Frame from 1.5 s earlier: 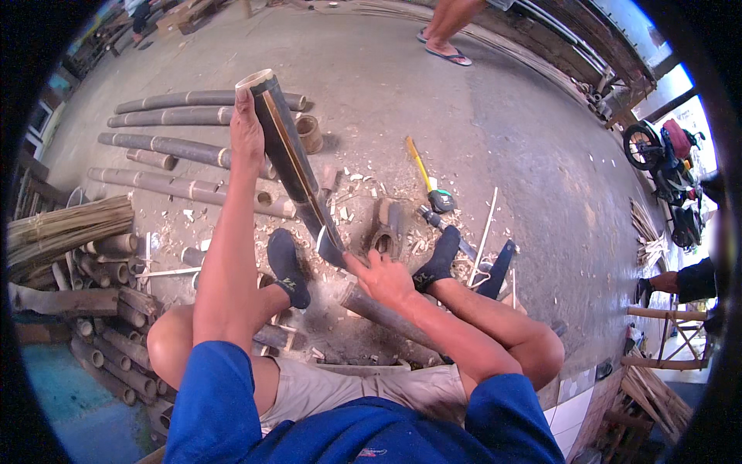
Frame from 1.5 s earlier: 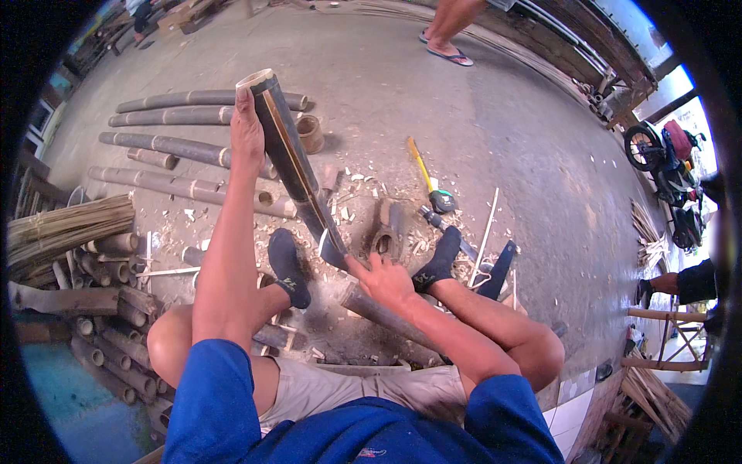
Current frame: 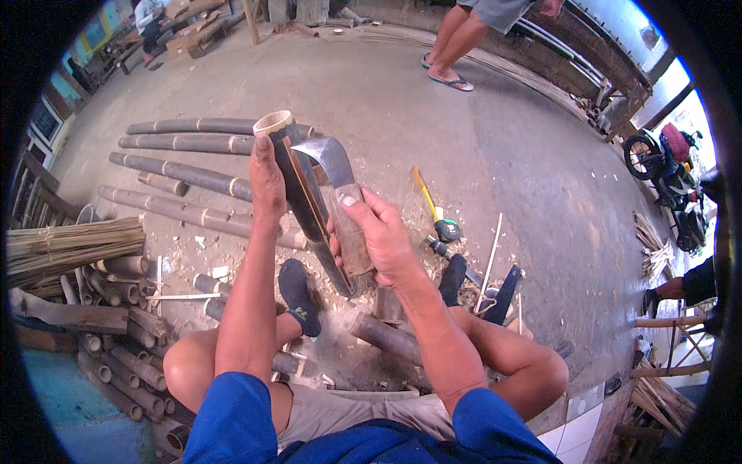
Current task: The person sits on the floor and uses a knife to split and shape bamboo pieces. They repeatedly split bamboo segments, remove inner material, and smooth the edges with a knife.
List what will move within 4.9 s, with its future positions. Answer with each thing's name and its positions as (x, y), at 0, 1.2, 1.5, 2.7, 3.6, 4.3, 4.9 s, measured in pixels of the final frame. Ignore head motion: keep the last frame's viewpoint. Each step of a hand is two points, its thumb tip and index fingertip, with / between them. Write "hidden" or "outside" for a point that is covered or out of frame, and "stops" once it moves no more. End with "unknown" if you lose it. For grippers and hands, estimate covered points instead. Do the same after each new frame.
dark bamboo tube with a lengthwise slit: (306, 206) (274, 219) (243, 215) (266, 188) (501, 320) (518, 425) hidden
curved knife with a wooden handle: (344, 203) (385, 296) (383, 298) (383, 316) stops
thin bamboo sliver: hidden hidden hidden (406, 293) (389, 290) stops
left hand: (258, 136)/(281, 131) (271, 198)/(264, 196) (259, 210)/(238, 213) (182, 179)/(220, 139) (335, 247)/(363, 225) (147, 320)/(164, 288) (150, 349)/(158, 340)
right hand: (347, 202)/(337, 204) (388, 301)/(392, 294) (375, 322)/(381, 303) (424, 328)/(437, 328) (498, 394)/(459, 365) (541, 417)/(527, 414) (485, 380)/(492, 375)

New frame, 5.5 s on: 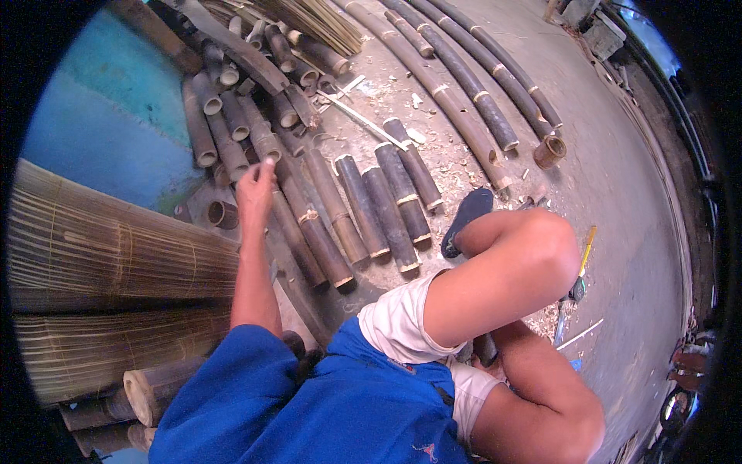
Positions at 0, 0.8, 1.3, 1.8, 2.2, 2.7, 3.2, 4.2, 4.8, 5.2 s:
curved knife with a wooden handle: (507, 295) (507, 295) (507, 295) (507, 295) (507, 295) (534, 324) (546, 348) stops
brown bamboo tube with a node: (313, 226) (316, 220) (350, 168) (555, 164) (539, 216) (515, 242) (510, 242) (496, 242) (508, 241) (505, 242)
hand saw with an orange and black handle: (563, 371) (563, 371) (563, 371) (563, 371) (563, 371) (563, 371) (563, 371) (544, 374) (613, 319) (600, 324)
left hand: (271, 163)/(271, 171) (312, 199)/(294, 197) (338, 201)/(328, 192) (481, 165)/(491, 124) (513, 209)/(536, 199) (493, 239)/(508, 225) (526, 284)/(546, 263) (537, 299)/(548, 279) (549, 290)/(544, 276) (548, 287)/(540, 274)
right hand: (506, 355)/(513, 360) (495, 360)/(508, 360) (510, 387)/(521, 389) (506, 315)/(522, 322) (479, 292)/(493, 289) (513, 319)/(517, 321) (536, 350)/(526, 357) (469, 400)/(490, 400) (525, 369)/(541, 367) (512, 373)/(529, 369)

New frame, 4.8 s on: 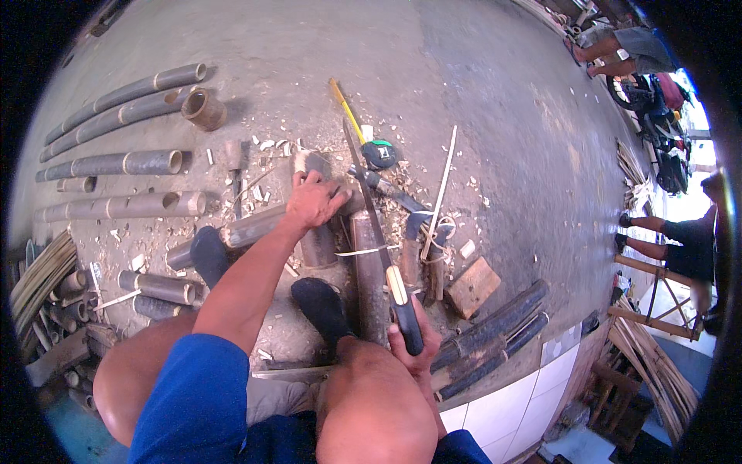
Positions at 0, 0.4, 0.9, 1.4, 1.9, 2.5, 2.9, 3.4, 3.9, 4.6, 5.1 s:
hand saw with an orange and black handle: (378, 238) (377, 249) (373, 250) (373, 252) (364, 218) (365, 233) (363, 215) (368, 242) (375, 263) (356, 195) (354, 194)
left hand: (349, 199)/(336, 189) (347, 196)/(332, 190) (346, 196)/(331, 191) (346, 200)/(329, 190) (347, 223)/(330, 187) stops
right hand: (392, 326)/(412, 297) (388, 336)/(405, 308) (383, 327)/(397, 298) (383, 328)/(401, 298) (378, 305)/(394, 276) (383, 324)/(398, 294) (377, 302)/(392, 276) (386, 327)/(400, 299) (388, 343)/(404, 313) (372, 281)/(386, 257) (371, 277)/(382, 251)

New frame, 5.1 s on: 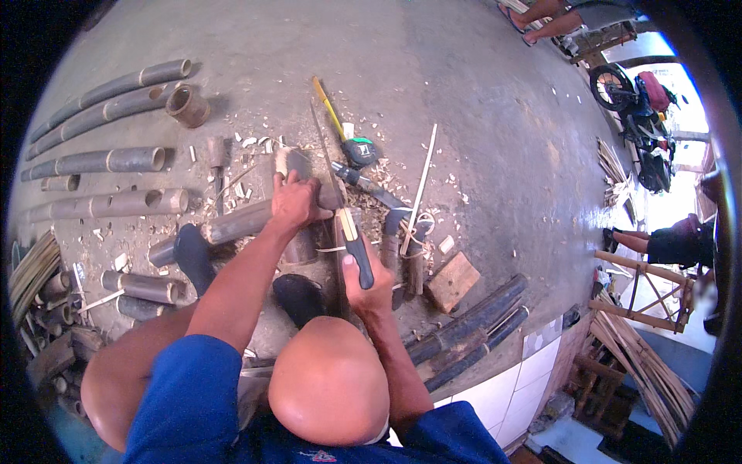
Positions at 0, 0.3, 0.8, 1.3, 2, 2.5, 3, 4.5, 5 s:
brown bamboo tube with a node: (248, 220) (248, 222) (248, 222) (229, 209) (249, 214) (246, 221) stops
hand saw with an orange and black handle: (336, 189) (354, 248) (377, 212) (391, 235) (391, 233) (392, 237) (379, 236) (350, 227) (339, 187)
left hand: (326, 213)/(313, 188) (328, 218)/(313, 189) (320, 212)/(293, 188) (211, 199)/(199, 206) (257, 230)/(260, 193) (340, 217)/(330, 183) (340, 209)/(325, 187) (332, 197)/(315, 190) (331, 218)/(315, 182)
right hand: (352, 272)/(362, 246) (369, 329)/(383, 300) (395, 293)/(406, 270) (407, 303)/(417, 285) (404, 302)/(414, 284) (409, 301)/(420, 283) (397, 319)/(407, 297) (363, 306)/(376, 279) (349, 260)/(366, 235)

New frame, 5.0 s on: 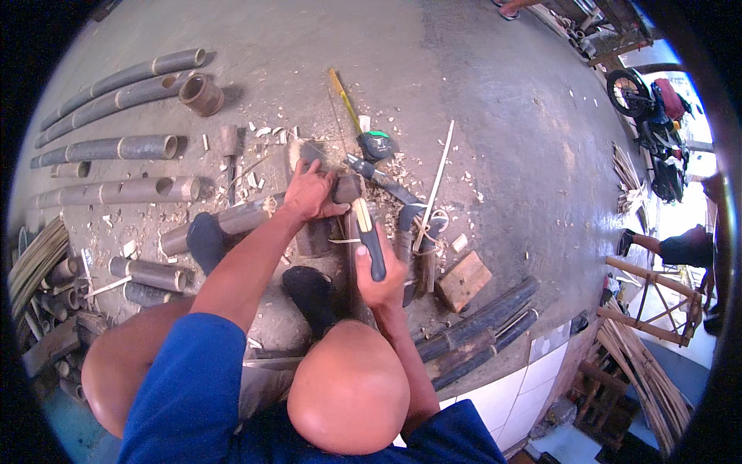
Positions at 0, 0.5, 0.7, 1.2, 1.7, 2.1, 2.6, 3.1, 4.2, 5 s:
brown bamboo tube with a node: (260, 212) (260, 212) (259, 213) (261, 211) (260, 211) (260, 212) (260, 211) (260, 211) (226, 112) (206, 128)
hand saw with an orange and black handle: (354, 180) (355, 181) (372, 250) (371, 241) (366, 223) (373, 253) (368, 237) (365, 220) (466, 294) (466, 294)
long flat bamboo stick: (436, 184) (436, 184) (436, 184) (436, 184) (436, 184) (436, 184) (436, 184) (436, 184) (436, 184) (470, 166)
left hand: (344, 211)/(329, 174) (337, 210)/(329, 178) (338, 210)/(330, 180) (338, 210)/(329, 182) (338, 209)/(330, 182) (339, 210)/(330, 181) (338, 211)/(329, 183) (339, 211)/(330, 182) (274, 37)/(247, 21) (191, 76)/(176, 57)
right hand: (361, 255)/(380, 230) (366, 267)/(382, 241) (382, 329)/(399, 300) (383, 319)/(396, 294) (377, 302)/(392, 275) (383, 328)/(399, 302) (381, 319)/(397, 292) (376, 304)/(391, 279) (426, 240)/(433, 242) (445, 194)/(440, 189)

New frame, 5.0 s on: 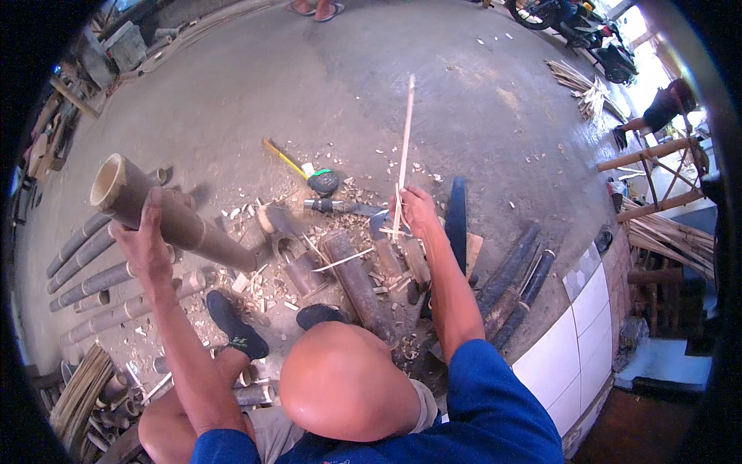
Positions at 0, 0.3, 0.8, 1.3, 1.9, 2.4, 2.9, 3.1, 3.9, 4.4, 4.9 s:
brown bamboo tube with a node: (180, 224) (185, 235) (179, 257) (172, 271) (169, 248) (178, 247) (188, 274) (188, 267) (218, 298) (190, 241) (225, 211)
long flat bamboo stick: (405, 157) (460, 88) (140, 26) (75, 118) (37, 195) (87, 104) (121, 94) (121, 91) (351, 120) (504, 57) (365, 196)
short thick brown bamboo piece: (357, 284) (357, 284) (357, 284) (357, 284) (354, 278) (370, 228) hidden hidden (421, 222) (395, 248) (395, 248)
left hand: (154, 194)/(140, 186) (177, 212)/(152, 194) (192, 230)/(153, 205) (132, 210)/(127, 189) (63, 203)/(84, 185) (128, 171)/(132, 168) (152, 173)/(153, 182) (146, 175)/(151, 173) (303, 212)/(288, 209) (227, 220)/(161, 187) (235, 237)/(212, 211)
right hand: (400, 192)/(396, 189) (431, 150)/(426, 148) (87, 49)/(103, 46) (42, 220)/(80, 187) (374, 313)/(386, 296) (376, 289)/(390, 258) unknown

